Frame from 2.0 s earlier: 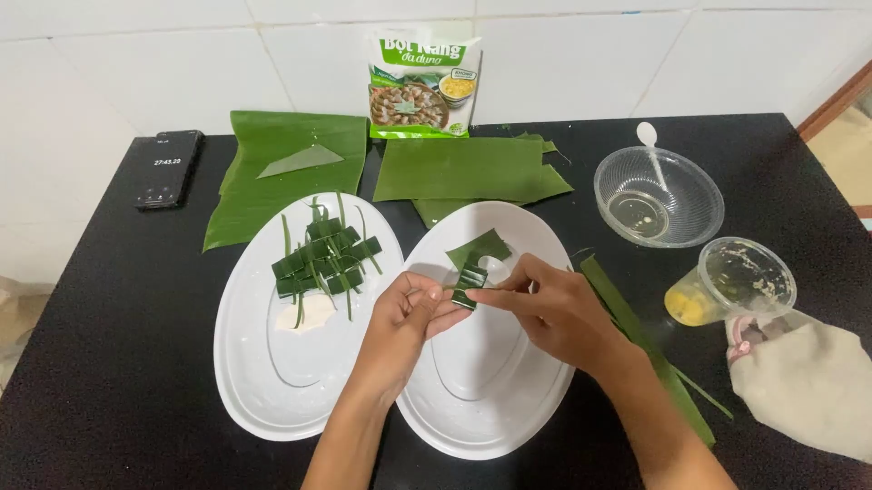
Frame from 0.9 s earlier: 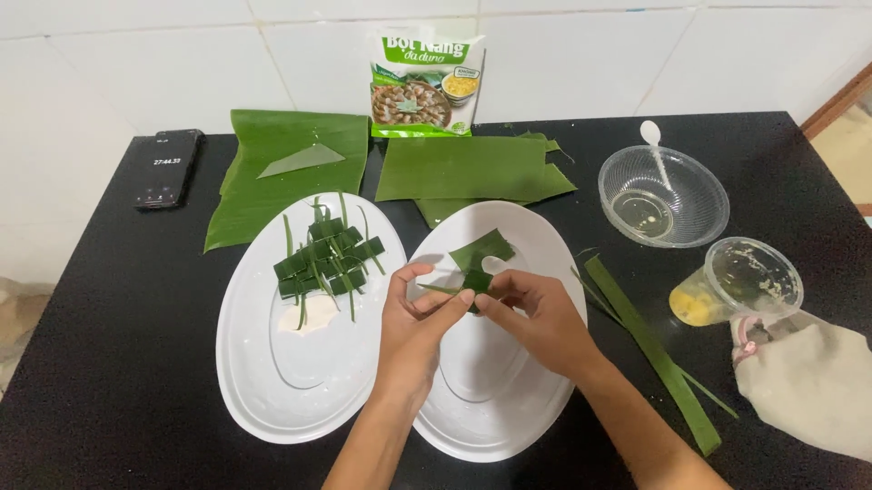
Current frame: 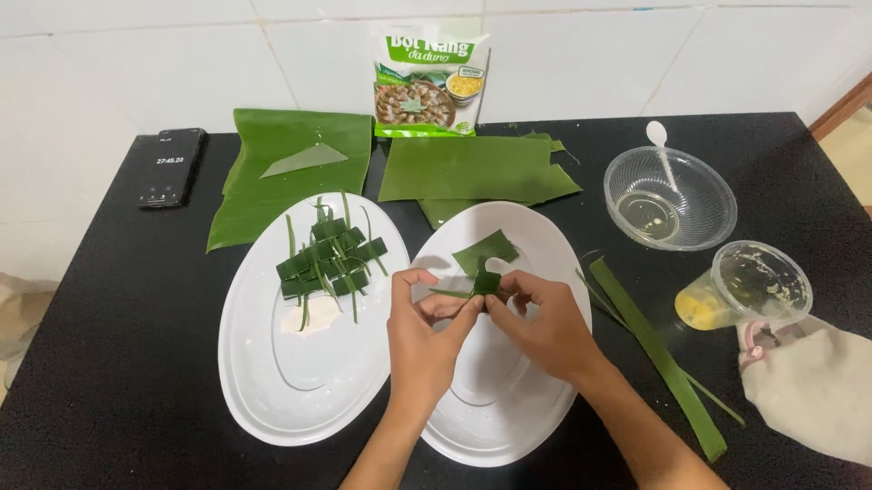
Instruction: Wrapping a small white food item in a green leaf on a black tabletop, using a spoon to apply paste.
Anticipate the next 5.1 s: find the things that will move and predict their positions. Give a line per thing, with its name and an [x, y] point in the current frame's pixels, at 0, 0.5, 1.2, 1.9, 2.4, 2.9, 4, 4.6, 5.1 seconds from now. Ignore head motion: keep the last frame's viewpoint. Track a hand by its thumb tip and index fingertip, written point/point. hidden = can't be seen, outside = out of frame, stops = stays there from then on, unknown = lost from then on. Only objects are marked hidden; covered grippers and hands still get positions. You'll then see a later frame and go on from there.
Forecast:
small tied green leaf packet: [485, 286] [483, 285] hidden hidden [292, 241] stops
small rectangular banana leaf piece: [486, 252] [486, 252] [486, 252] [480, 255] [475, 248] [459, 281] [475, 313] stops
white plastic spoon: [500, 268] [500, 268] [500, 268] [500, 268] [500, 268] [500, 268] [678, 194] [631, 217] [507, 309]
left hand: [478, 301]/[439, 285] [474, 302]/[435, 282] [265, 234]/[278, 242] [277, 265]/[299, 236] [465, 270]/[449, 214] [441, 287]/[438, 304] [457, 316]/[451, 288] [446, 324]/[449, 333] [446, 350]/[457, 324]
right hand: [490, 301]/[497, 311] [486, 299]/[487, 309] [522, 274]/[523, 256] [510, 251]/[495, 233] [497, 245]/[488, 235] [564, 314]/[560, 291] [716, 201]/[683, 198] [672, 237]/[655, 233] [528, 315]/[518, 306]

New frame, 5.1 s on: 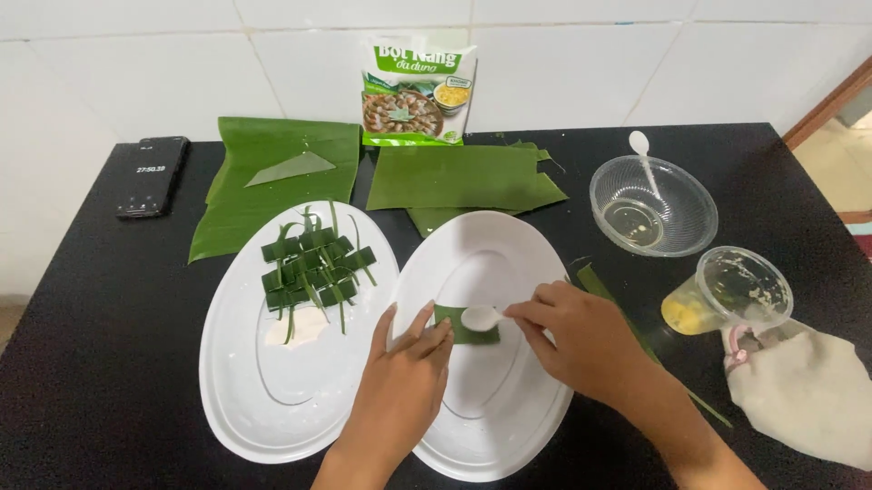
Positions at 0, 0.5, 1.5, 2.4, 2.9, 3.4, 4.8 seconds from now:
small rectangular banana leaf piece: [463, 325] [462, 323] [482, 326] stops
small piece of white dough: hidden hidden hidden hidden hidden [308, 328] [487, 276]
left hand: [437, 360]/[448, 333] [439, 361]/[448, 343] [283, 370]/[261, 353] [294, 360]/[276, 355] [294, 360]/[278, 355] [292, 362]/[291, 349] [503, 287]/[492, 267]
right hand: [519, 323]/[509, 314] [518, 329]/[503, 327] [381, 327]/[328, 322] [343, 325]/[311, 330] [366, 315]/[326, 318] [347, 321]/[316, 322] [503, 286]/[493, 275]

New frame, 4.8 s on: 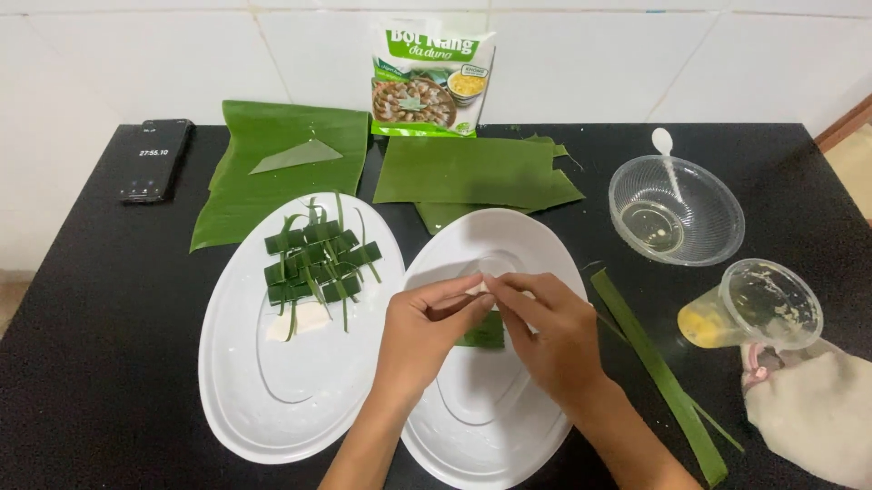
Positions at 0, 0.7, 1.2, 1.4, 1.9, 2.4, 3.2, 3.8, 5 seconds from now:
left hand: [497, 300]/[487, 276] [493, 311]/[491, 292] [478, 300]/[480, 284] [481, 300]/[482, 282] [475, 300]/[464, 271] [498, 327]/[477, 284] [501, 335]/[484, 292] [489, 312]/[485, 296] [497, 332]/[477, 292]
right hand: [498, 296]/[488, 286] [501, 308]/[491, 291] [496, 306]/[491, 286] [495, 309]/[494, 289] [487, 315]/[481, 280] [485, 324]/[477, 308] [483, 330]/[473, 315] [497, 310]/[485, 297] [483, 331]/[476, 317]

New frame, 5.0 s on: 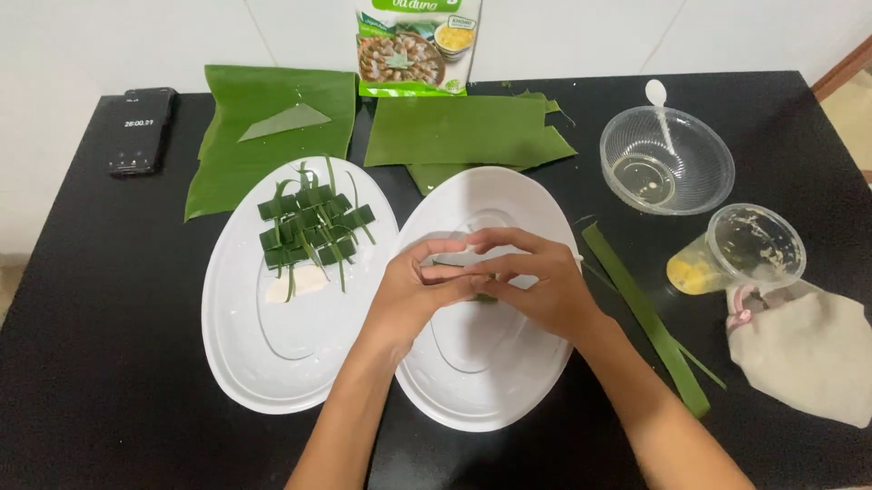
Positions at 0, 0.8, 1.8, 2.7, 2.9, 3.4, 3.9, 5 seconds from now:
left hand: [487, 282]/[468, 247] [476, 267]/[469, 251] [490, 282]/[469, 252] [480, 280]/[473, 262] [475, 279]/[469, 261] [479, 275]/[473, 256] [482, 282]/[467, 253] [475, 271]/[460, 251]
right hand: [475, 284]/[467, 270] [487, 263]/[478, 260] [482, 278]/[476, 273] [483, 277]/[477, 269] [489, 270]/[480, 261] [484, 273]/[472, 265] [478, 280]/[469, 271] [484, 272]/[474, 261]

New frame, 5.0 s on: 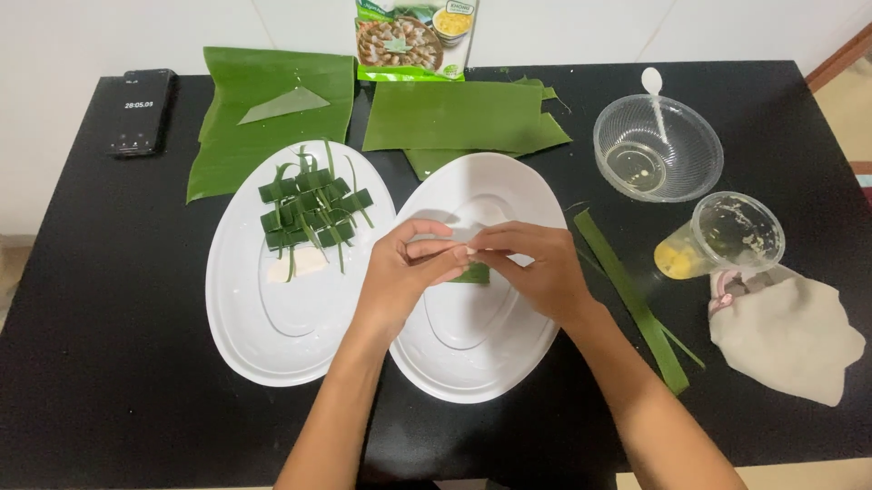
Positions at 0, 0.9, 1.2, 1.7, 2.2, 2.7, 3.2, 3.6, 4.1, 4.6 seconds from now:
left hand: [470, 253]/[456, 235] [477, 263]/[465, 233] [483, 270]/[467, 236] [477, 261]/[462, 232] [470, 253]/[467, 241] [475, 260]/[464, 228] [483, 271]/[465, 235] [483, 268]/[463, 230] [483, 270]/[464, 228] [470, 257]/[459, 232]
right hand: [479, 254]/[470, 243] [473, 261]/[462, 250] [469, 269]/[458, 257] [475, 263]/[465, 253] [479, 250]/[468, 247] [470, 264]/[462, 243] [468, 266]/[458, 257] [470, 268]/[461, 257] [470, 267]/[463, 259] [483, 255]/[476, 243]

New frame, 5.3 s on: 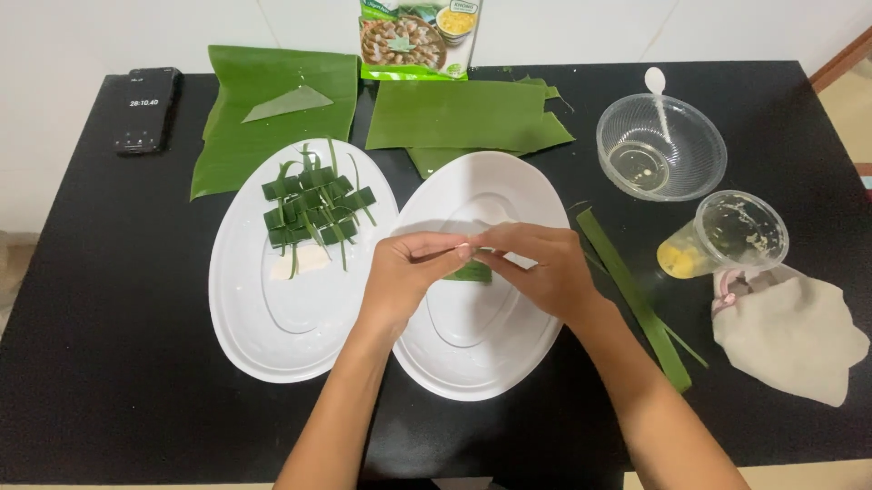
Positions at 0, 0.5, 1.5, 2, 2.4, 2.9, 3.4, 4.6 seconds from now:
right hand: [480, 254]/[472, 241] [470, 270]/[462, 251] [470, 257]/[467, 245] [482, 245]/[474, 244] [476, 255]/[471, 231] [473, 265]/[470, 254] [474, 262]/[471, 251] [479, 259]/[472, 236]

